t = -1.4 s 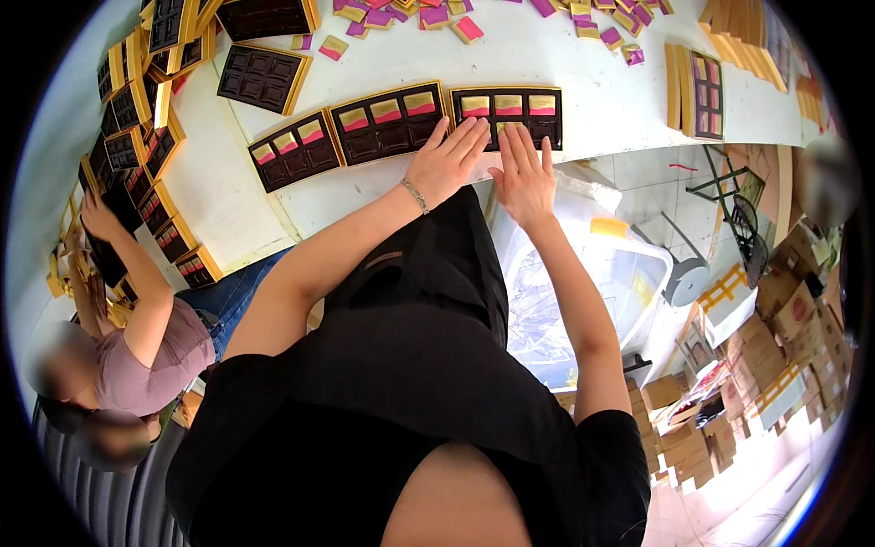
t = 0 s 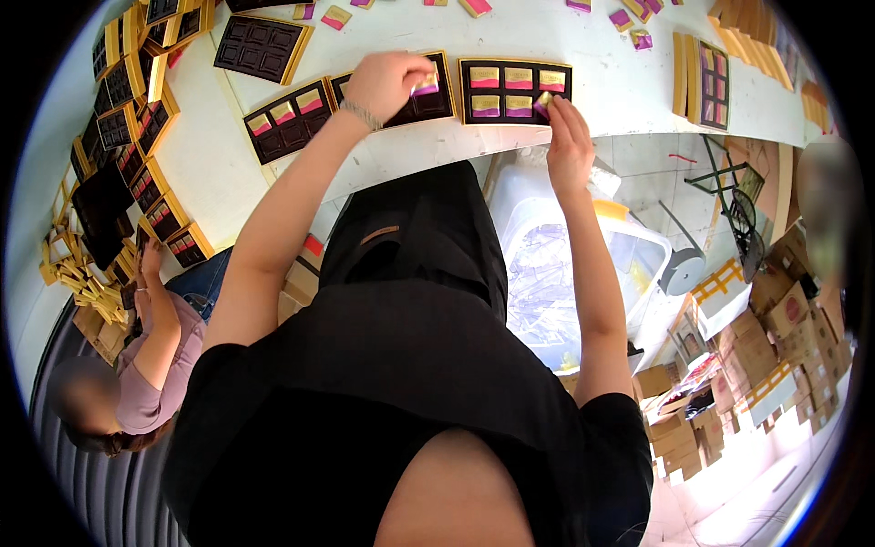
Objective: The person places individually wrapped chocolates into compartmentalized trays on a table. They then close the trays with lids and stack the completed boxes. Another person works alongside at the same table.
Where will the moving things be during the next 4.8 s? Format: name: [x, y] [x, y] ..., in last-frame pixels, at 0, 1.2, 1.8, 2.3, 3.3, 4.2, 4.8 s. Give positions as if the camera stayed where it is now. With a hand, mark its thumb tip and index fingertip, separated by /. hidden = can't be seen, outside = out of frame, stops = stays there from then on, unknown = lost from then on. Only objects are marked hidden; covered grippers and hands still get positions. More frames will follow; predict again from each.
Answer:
purple and gold wrapped chocolate: [543, 103] [570, 108] stops
purple and gold wrapped chocolate: hidden hidden [364, 67] [362, 119] [374, 127] stops
purple and gold wrapped chocolate: hidden hidden [417, 84] [397, 108] [407, 120] stops
left hand: [427, 75]/[433, 69] outside [358, 59]/[361, 52] [367, 127]/[360, 102] [394, 16]/outside [274, 145]/[266, 130] [321, 178]/[294, 150]
right hand: [560, 126]/[551, 105] [572, 20]/[571, 6] [436, 92]/[426, 73] [411, 141]/[399, 109] outside [319, 148]/[328, 131] [389, 20]/[372, 4]

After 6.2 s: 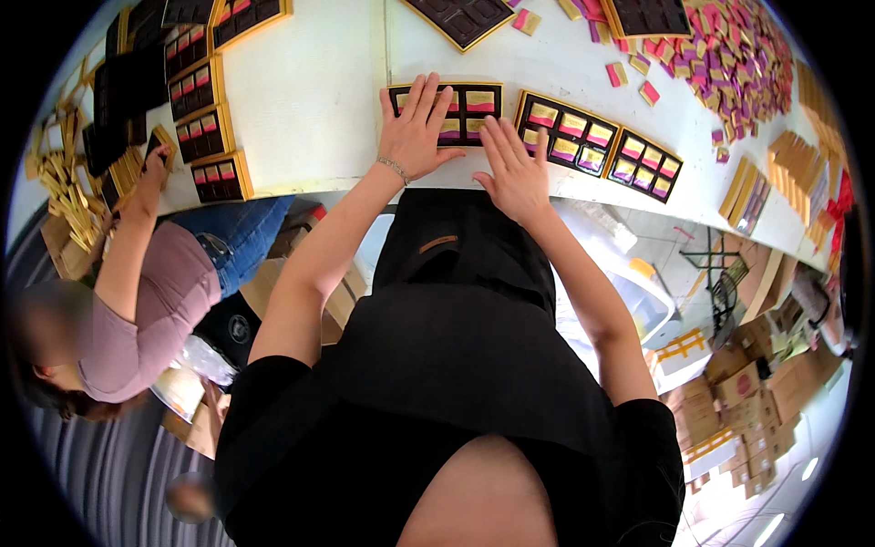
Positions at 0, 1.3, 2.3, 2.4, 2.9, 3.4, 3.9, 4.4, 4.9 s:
gold-edged six-compartment tray: [644, 165] [659, 163] [698, 189] [698, 189] [671, 164] [671, 164] [672, 164] [705, 186] [705, 186]
clear plastic lid: hidden hidden [665, 213] [672, 219] [673, 164] [673, 164] [673, 164] [707, 186] [707, 186]
clear plastic lid: hidden hidden [633, 56] [634, 58] [634, 58] [634, 58] [634, 58] [592, 42] [553, 126]
left hand: [462, 151]/[448, 89] [628, 168]/[677, 147] [664, 116]/[680, 85] [675, 187]/[677, 154] [660, 135]/[657, 122] [661, 133]/[660, 119] [658, 134]/[659, 118] [597, 39]/[580, 30] [523, 72]/[510, 70]
right hand: [481, 173]/[492, 129] [595, 331]/[600, 327] [684, 239]/[695, 207] [679, 228]/[700, 193] [655, 189]/[679, 143] [651, 184]/[680, 143] [642, 177]/[674, 142] [656, 162]/[706, 137] [570, 172]/[579, 112]

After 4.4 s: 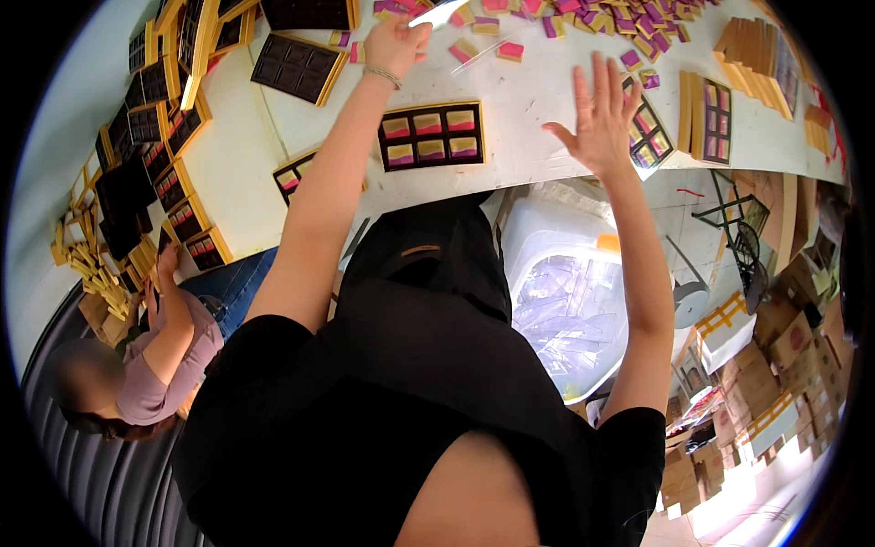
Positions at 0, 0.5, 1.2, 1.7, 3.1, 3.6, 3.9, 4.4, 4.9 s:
gold-edged six-compartment tray: [431, 135] [426, 136] [432, 126] [433, 126] [648, 127] stops
gold-edged six-compartment tray: [312, 175] [312, 175] [312, 175] [312, 175] [375, 163] [515, 131] [529, 131] stops
clear plastic lid: [454, 33] [430, 133] [432, 124] [433, 125] [649, 126] stops
clear plastic lid: hidden hidden hidden hidden hidden hidden hidden [559, 278] [550, 260]
left hand: [430, 32]/[419, 31] [369, 100]/[372, 100] [387, 113]/[381, 105] [388, 117]/[385, 103] [349, 190]/[366, 139] [489, 146]/[534, 105] [517, 169]/[564, 130] [537, 267]/[575, 247] [532, 240]/[545, 202]
right hand: [544, 124]/[575, 66] [453, 171]/[417, 113] [431, 171]/[409, 109] [434, 159]/[419, 113] [457, 9]/outside [631, 247]/[637, 242] [535, 282]/[557, 283] [549, 276]/[551, 282] [565, 284]/[585, 256]

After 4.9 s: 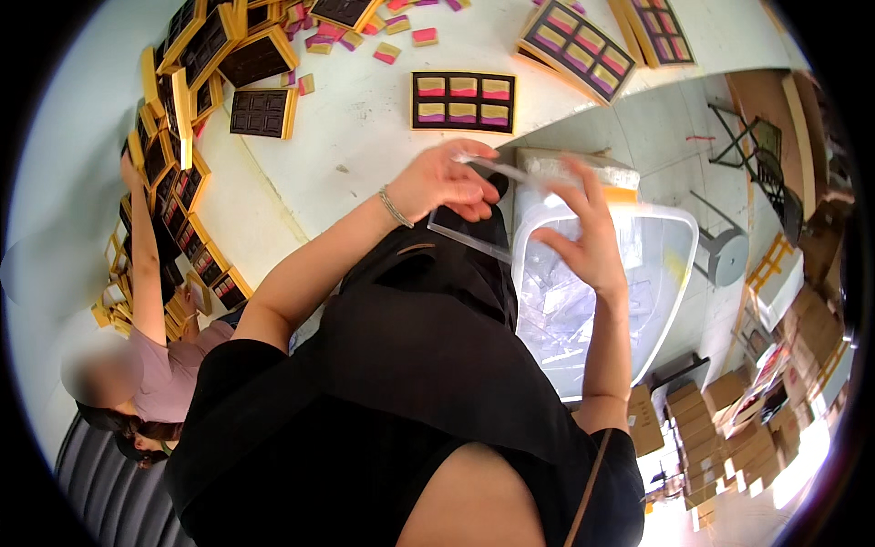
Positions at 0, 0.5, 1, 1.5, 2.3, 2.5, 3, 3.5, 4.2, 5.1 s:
gold-edged six-compartment tray: [462, 101] [459, 104] [464, 104] [583, 69] [691, 31] [718, 37] [750, 37] hidden hidden hidden
clear plastic lid: [495, 205] [455, 100] [462, 101] [583, 66] [694, 30] [720, 36] [752, 37] hidden hidden hidden
stack of lidded chocolate boxes: [654, 30] [654, 30] [654, 30] [654, 30] [674, 40] [697, 40] [731, 36] [722, 3] hidden hidden
left hand: [481, 195]/[493, 159] [410, 90]/[410, 86] [423, 96]/[416, 83] [547, 40]/[545, 32] outside [636, 72]/[635, 45] [621, 90]/[631, 64] [622, 94]/[634, 69] [324, 247]/[321, 239] [232, 266]/[217, 269]
right hand: [536, 234]/[542, 194] [485, 137]/[467, 71] [482, 139]/[468, 74] [619, 76]/[638, 72] [708, 59]/[694, 51] [728, 67]/[718, 61] [759, 57]/[736, 42] [752, 28]/[720, 34] [436, 151]/[442, 129] [226, 218]/[215, 207]

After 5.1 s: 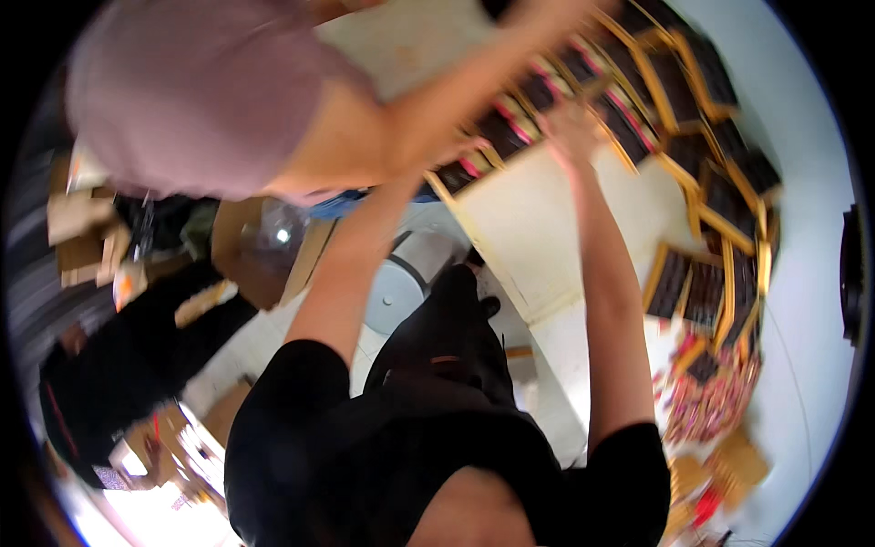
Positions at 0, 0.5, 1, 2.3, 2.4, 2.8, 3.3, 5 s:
gold-edged six-compartment tray: [461, 170] [496, 200] [520, 264] [556, 375] [560, 399] [590, 458] [610, 471] [607, 470]
gold-edged six-compartment tray: [503, 129] [534, 157] [575, 233] [594, 360] [597, 386] [619, 449] [638, 458] [635, 457]
gold-edged six-compartment tray: hidden hidden hidden [578, 267] [582, 311] [605, 416] [624, 435] [624, 435]
gold-edged six-compartment tray: hidden hidden hidden [559, 199] [571, 243] [604, 371] [640, 396] [640, 396]
gold-edged six-compartment tray: hidden hidden hidden [659, 136] [659, 136] [659, 136] [659, 136] [598, 398]
clear plastic bin of lids: [489, 473] [489, 473] [489, 473] [489, 473] [489, 473] [489, 473] [489, 473] [494, 490]
left hand: [496, 145]/[485, 99] [515, 173]/[501, 139] [541, 246]/[535, 213] [542, 251]/[584, 244] [550, 295]/[591, 291] [584, 406]/[616, 404] [618, 392]/[653, 378] [599, 403]/[618, 386]
right hand: [552, 130]/[567, 111] [585, 167]/[590, 154] [561, 272]/[601, 258] [545, 353]/[583, 346] [553, 380]/[589, 374] [587, 447]/[615, 443] [609, 471]/[634, 471] [528, 434]/[523, 437]

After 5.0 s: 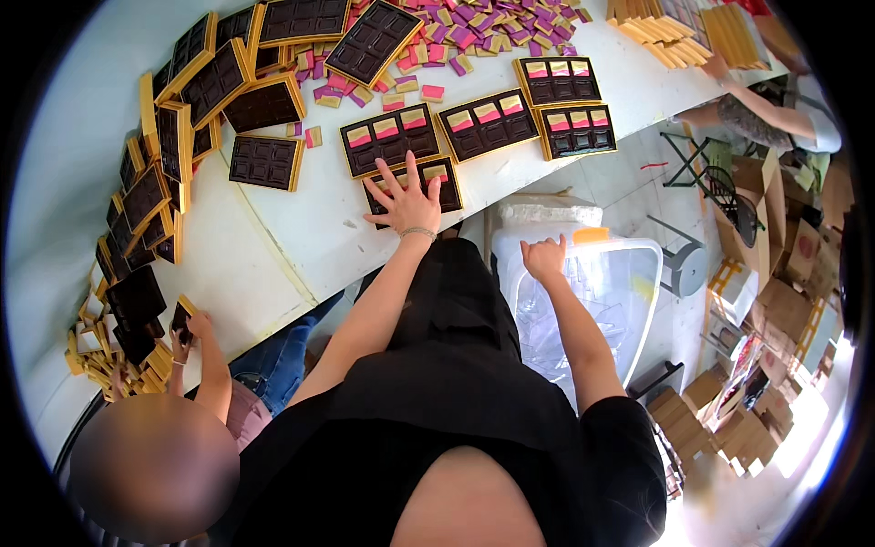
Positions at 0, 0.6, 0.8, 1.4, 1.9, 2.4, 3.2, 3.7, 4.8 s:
clear plastic bin of lids: [581, 308] [591, 259] [591, 259] [591, 259] [591, 259] hidden hidden hidden hidden
purple and gold wrapped chocolate: hidden hidden hidden [572, 21] [595, 57] [568, 86] [563, 78] [570, 91] [566, 86]
purple and gold wrapped chocolate: hidden hidden hidden [539, 28] [548, 47] [540, 89] [545, 91] hidden [543, 89]
left hand: [436, 179]/[410, 155] [442, 147]/[409, 110] [455, 138]/[422, 104] [536, 49]/[541, 38] [538, 54]/[551, 36] [523, 89]/[546, 81] [544, 105]/[543, 80] [562, 90]/[561, 87] [524, 46]/[519, 46]
right hand: [523, 242]/[533, 243] [579, 61]/[588, 59] [555, 55]/[571, 49] [577, 30]/[574, 20] [595, 58]/[591, 50] [569, 81]/[563, 77] [570, 78]/[565, 73] [573, 96]/[567, 83] [575, 78]/[577, 62]

